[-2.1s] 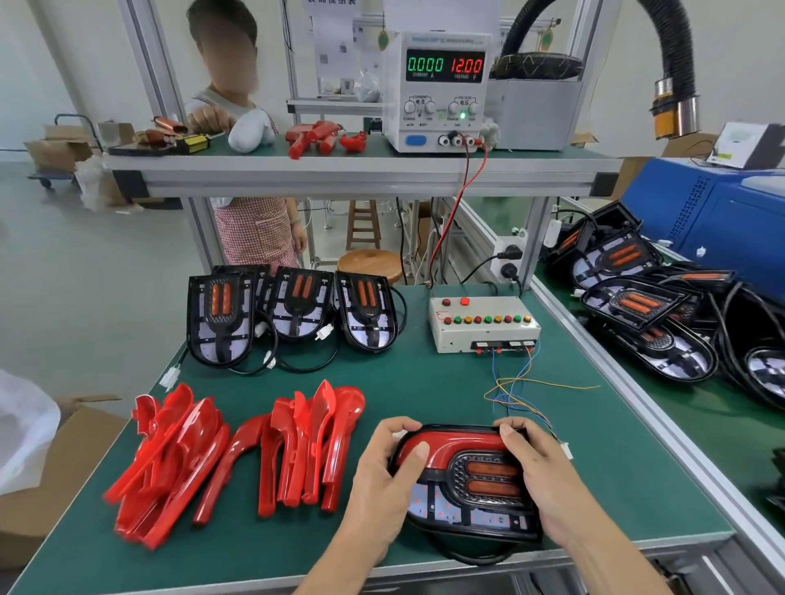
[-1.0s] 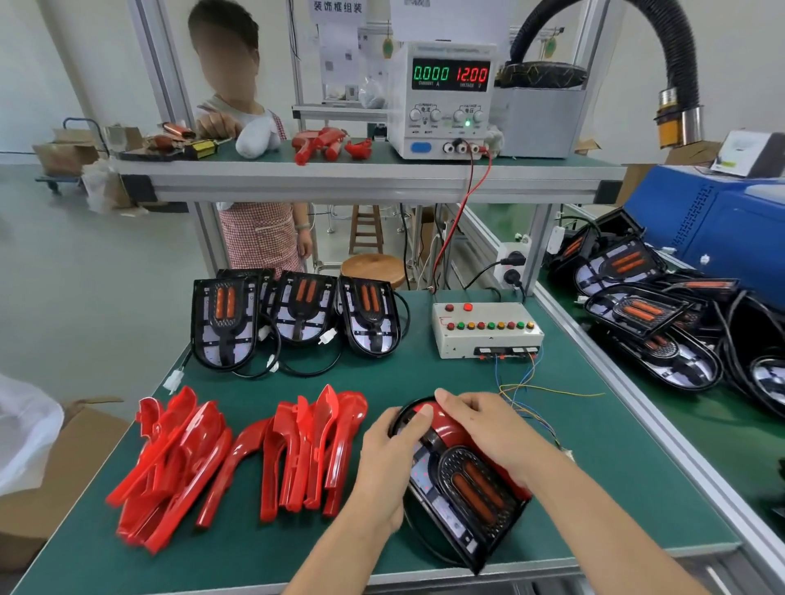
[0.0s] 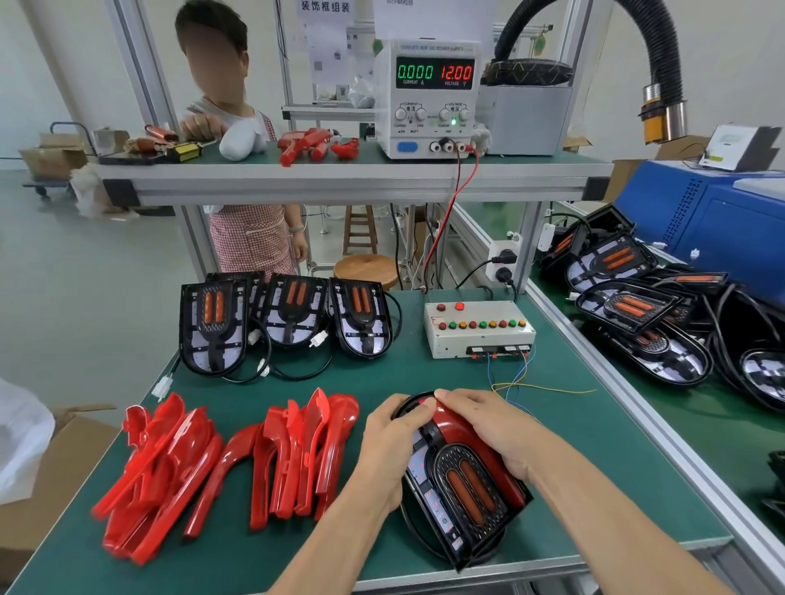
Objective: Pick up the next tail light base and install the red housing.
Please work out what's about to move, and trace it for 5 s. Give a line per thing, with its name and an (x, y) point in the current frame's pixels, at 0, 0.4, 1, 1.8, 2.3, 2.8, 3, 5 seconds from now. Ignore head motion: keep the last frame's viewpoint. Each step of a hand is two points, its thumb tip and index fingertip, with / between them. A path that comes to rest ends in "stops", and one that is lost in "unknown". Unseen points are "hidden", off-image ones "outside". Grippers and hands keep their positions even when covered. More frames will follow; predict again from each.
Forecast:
black tail light base with orange strips: (461, 480) (462, 479) (460, 477) (452, 480) (455, 479) hidden hidden (408, 478)
right hand: (432, 390)/(425, 412) (435, 390)/(430, 411) (439, 382)/(431, 411) (492, 478)/(475, 458) (494, 480)/(484, 464) unknown

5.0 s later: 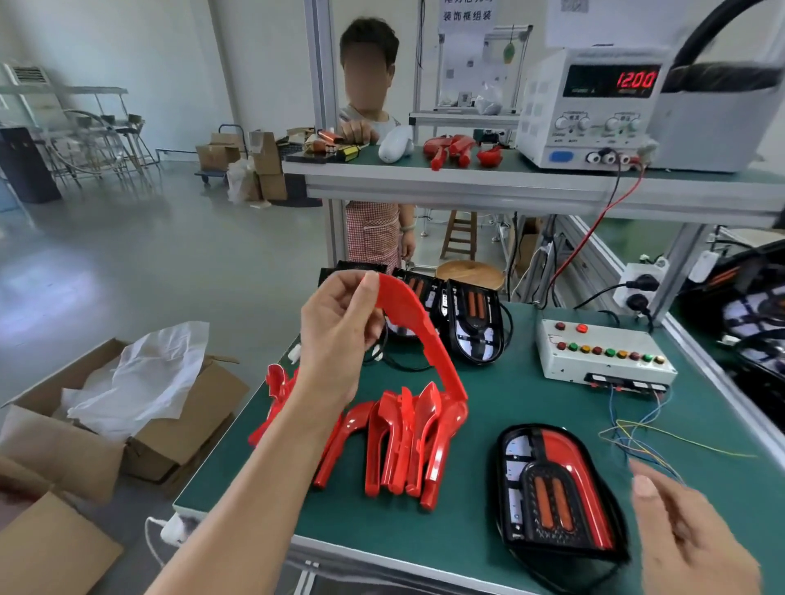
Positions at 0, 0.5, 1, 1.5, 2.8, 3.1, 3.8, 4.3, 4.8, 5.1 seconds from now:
black tail light base with orange strips: (556, 492) (556, 492) (531, 496) (565, 496) (568, 481) (565, 480) (565, 483) (570, 482) (576, 482) (577, 483)
curved red housing piece: hidden (531, 402) (554, 448) (564, 471) (534, 463) (529, 462) (527, 466) (532, 469) (537, 465) (537, 463)

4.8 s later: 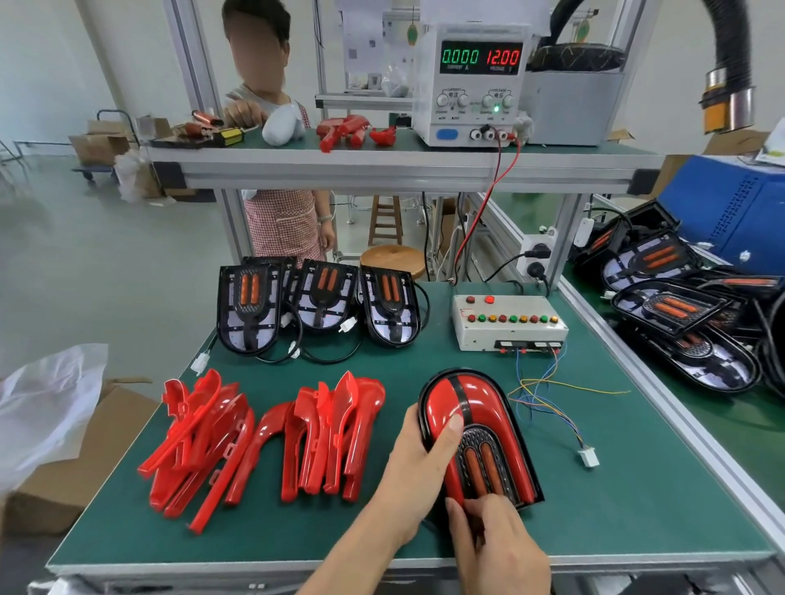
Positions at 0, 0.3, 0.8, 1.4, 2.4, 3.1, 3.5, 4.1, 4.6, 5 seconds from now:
black tail light base with orange strips: (480, 444) (482, 444) (486, 451) (493, 449) stops
curved red housing piece: (444, 436) (445, 433) (454, 426) (463, 425) stops
left hand: (460, 416)/(454, 407) (462, 431)/(455, 423) (470, 428)/(448, 394) (470, 424)/(452, 451) stops
right hand: (452, 499)/(463, 515) (448, 498)/(459, 515) (484, 372)/(490, 356) (462, 371)/(473, 381) (461, 374)/(471, 382) (457, 384)/(477, 394) (457, 387)/(477, 396) (453, 382)/(479, 396) (452, 396)/(477, 397) (450, 391)/(479, 398)

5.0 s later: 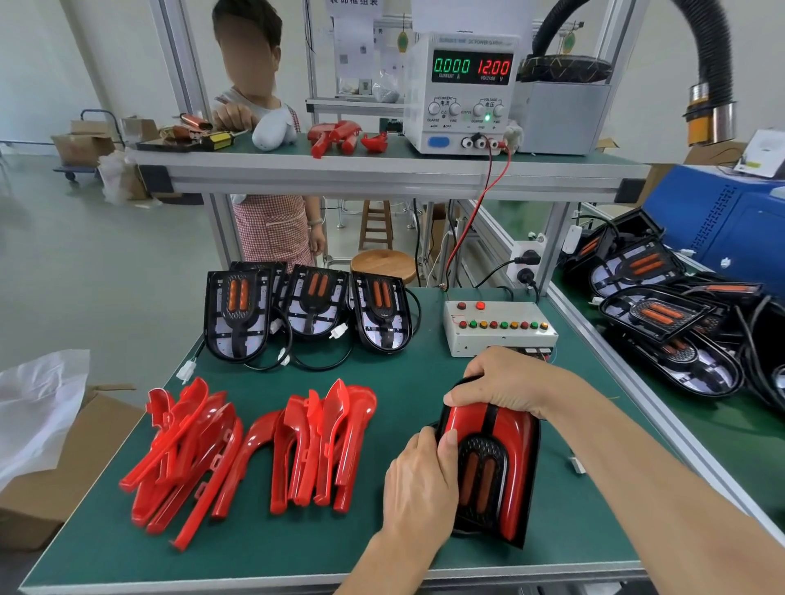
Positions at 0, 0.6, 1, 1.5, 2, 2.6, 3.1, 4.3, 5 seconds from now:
black tail light base with orange strips: (487, 461) (487, 461) (487, 460) (488, 462) (491, 460) (473, 459) (482, 464) (492, 476) (492, 477)
curved red housing piece: (457, 432) (458, 429) (459, 428) (461, 427) (464, 429) (454, 424) (468, 426) (476, 447) (474, 443)
left hand: (452, 438)/(444, 461) (453, 437)/(445, 464) (452, 433)/(446, 461) (455, 434)/(447, 465) (462, 432)/(441, 464) (444, 399)/(443, 423) (476, 432)/(469, 416) (494, 443)/(494, 421) (493, 442)/(492, 422)
right hand: (442, 400)/(471, 406) (457, 388)/(465, 405) (457, 383)/(469, 404) (457, 383)/(473, 409) (453, 397)/(461, 399) (479, 397)/(480, 407) (489, 412)/(487, 413) (495, 440)/(494, 431) (498, 435)/(496, 435)

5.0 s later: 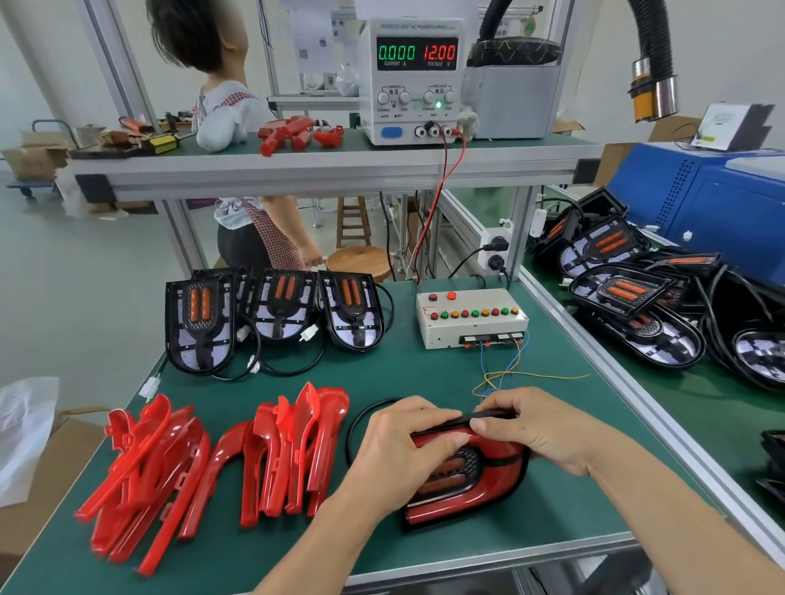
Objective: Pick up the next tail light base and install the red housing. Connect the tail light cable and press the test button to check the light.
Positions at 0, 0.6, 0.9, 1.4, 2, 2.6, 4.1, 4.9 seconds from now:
black tail light base with orange strips: (464, 467) (451, 453) (452, 463) (448, 461) (464, 448) (464, 456) (427, 437) (423, 441)
curved red housing piece: (444, 436) (432, 415) (434, 422) (430, 421) (439, 417) (431, 435) (398, 434) (402, 438)
black cable with white plug: hidden hidden hidden hidden hidden hidden (560, 441) (585, 439)
left hand: (462, 433)/(461, 412) (421, 417)/(421, 401) (419, 427)/(420, 411) (417, 425)/(418, 407) (415, 438)/(425, 459) (411, 483)/(420, 463) (401, 469)/(395, 476) (551, 431)/(541, 434)
right hand: (467, 425)/(467, 425) (475, 371)/(459, 387) (467, 387)/(456, 395) (461, 389)/(454, 395) (479, 373)/(473, 386) (463, 374)/(463, 389) (556, 453)/(552, 459) (583, 447)/(572, 456)

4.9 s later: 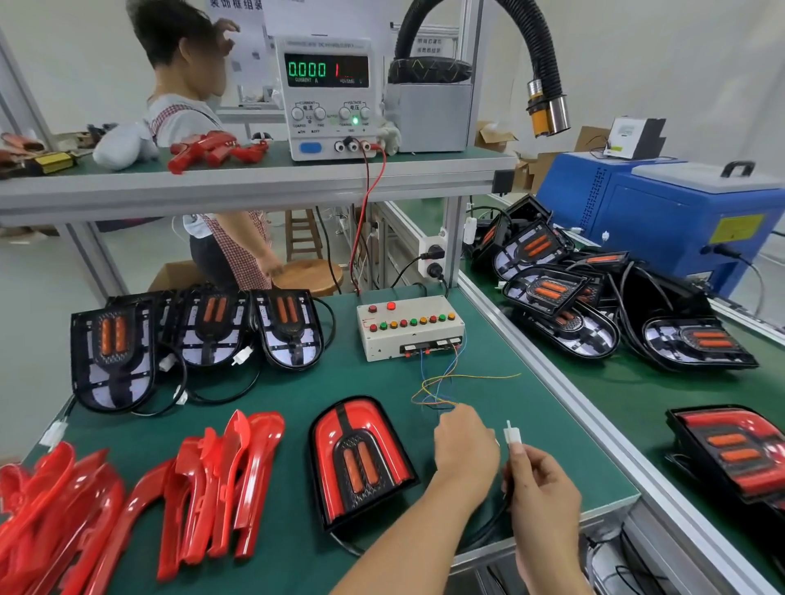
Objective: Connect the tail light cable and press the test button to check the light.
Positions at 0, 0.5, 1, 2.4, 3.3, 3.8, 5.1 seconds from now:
black tail light base with orange strips: (359, 459) (359, 459) (359, 459) (359, 459) (359, 459) (359, 456) (402, 400)
curved red housing piece: (326, 460) (326, 460) (326, 460) (326, 460) (326, 460) (319, 444) (370, 378)
white tester connector with colored wires: hidden (487, 420) (486, 419) (496, 403) (514, 437) stops
black cable with white plug: (513, 437) (495, 435) (491, 428) (499, 424) (511, 450) stops
left hand: (485, 432)/(476, 436) (484, 411)/(479, 414) (486, 407)/(495, 411) (494, 441)/(501, 459) (371, 351)/(380, 361) (342, 332)/(356, 334) (353, 350)/(374, 320)
right hand: (513, 445)/(503, 455) (498, 440)/(488, 460) (492, 430)/(485, 464) (492, 396)/(489, 419) (425, 434)/(421, 466) (395, 445)/(390, 456) (430, 430)/(425, 420)

